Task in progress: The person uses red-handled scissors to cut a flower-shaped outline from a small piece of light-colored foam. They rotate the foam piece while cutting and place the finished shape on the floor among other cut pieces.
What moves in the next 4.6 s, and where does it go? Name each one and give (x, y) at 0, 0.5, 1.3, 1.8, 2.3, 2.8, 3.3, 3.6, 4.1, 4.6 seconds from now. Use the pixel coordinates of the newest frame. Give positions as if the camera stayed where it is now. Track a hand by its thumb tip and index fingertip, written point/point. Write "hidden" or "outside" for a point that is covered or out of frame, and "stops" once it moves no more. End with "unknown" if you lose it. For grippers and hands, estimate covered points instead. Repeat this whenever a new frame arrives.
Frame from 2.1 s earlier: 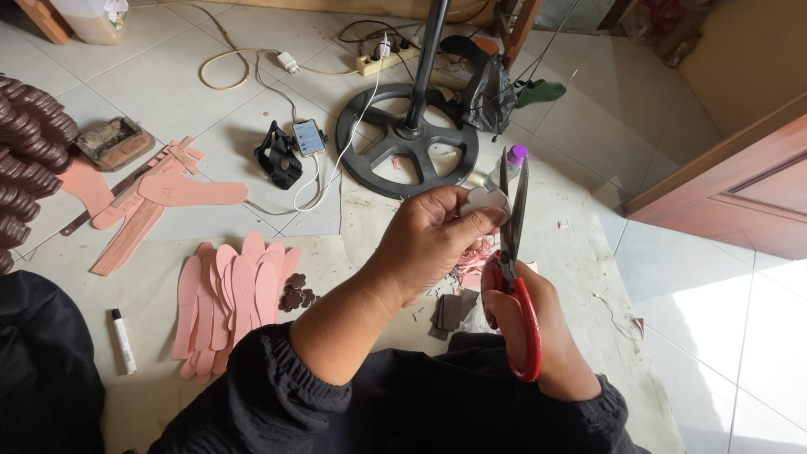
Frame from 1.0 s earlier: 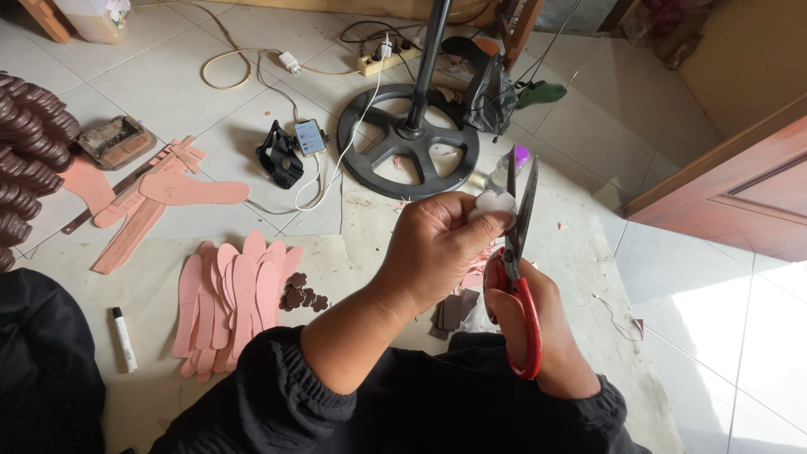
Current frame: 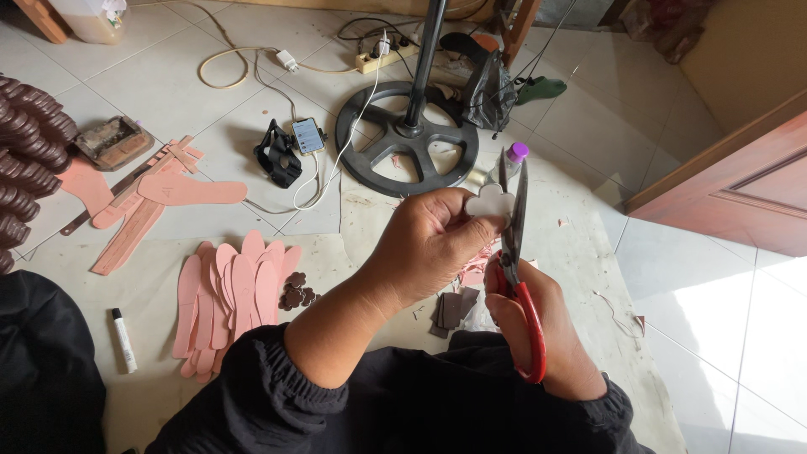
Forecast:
red-handled scissors: (509, 267) (509, 270) (497, 278) (498, 275) (504, 269) (507, 269) (509, 270) (509, 271) (508, 268) (503, 267)
small flower-shaped foam piece: (490, 206) (489, 210) (473, 223) (474, 220) (488, 224) (491, 222) (499, 233) stops
left hand: (500, 224)/(498, 234) (496, 228)/(494, 236) (477, 245)/(480, 249) (479, 224)/(476, 225) (491, 226)/(486, 221) (493, 221)/(490, 213) (496, 228)/(492, 231) (493, 231)/(493, 227) (493, 231)/(495, 224) (491, 225)/(493, 221)
right hand: (493, 301)/(495, 299) (494, 306)/(496, 303) (486, 318)/(488, 309) (486, 315)/(489, 310) (486, 311)/(486, 305) (491, 308)/(493, 305) (495, 306)/(486, 297) (494, 305)/(486, 295) (492, 300)/(487, 298) (486, 299)/(487, 301)

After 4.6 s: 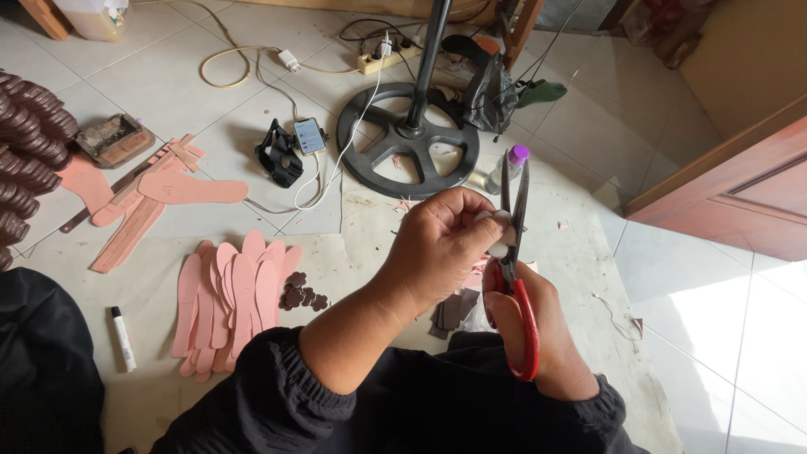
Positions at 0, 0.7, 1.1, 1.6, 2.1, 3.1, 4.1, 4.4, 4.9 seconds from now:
red-handled scissors: (509, 266) (511, 264) (513, 270) (513, 276) (511, 279) (520, 251) (460, 232) (457, 222) (474, 205)
small flower-shaped foam piece: (502, 235) (503, 236) (500, 242) (495, 248) (488, 255) (476, 219) (424, 227) (427, 228) (408, 199)
left hand: (499, 223)/(500, 220) (498, 224)/(501, 223) (498, 226)/(499, 231) (497, 228)/(502, 231) (494, 232)/(501, 235) (476, 210)/(474, 206) (418, 226)/(419, 218) (424, 221)/(423, 220) (410, 198)/(406, 194)
right hand: (492, 298)/(492, 300) (496, 298)/(496, 300) (498, 302)/(498, 302) (501, 310)/(503, 316) (500, 315)/(504, 312) (497, 270)/(491, 279) (461, 259)/(476, 252) (460, 255)/(474, 244) (470, 245)/(482, 238)

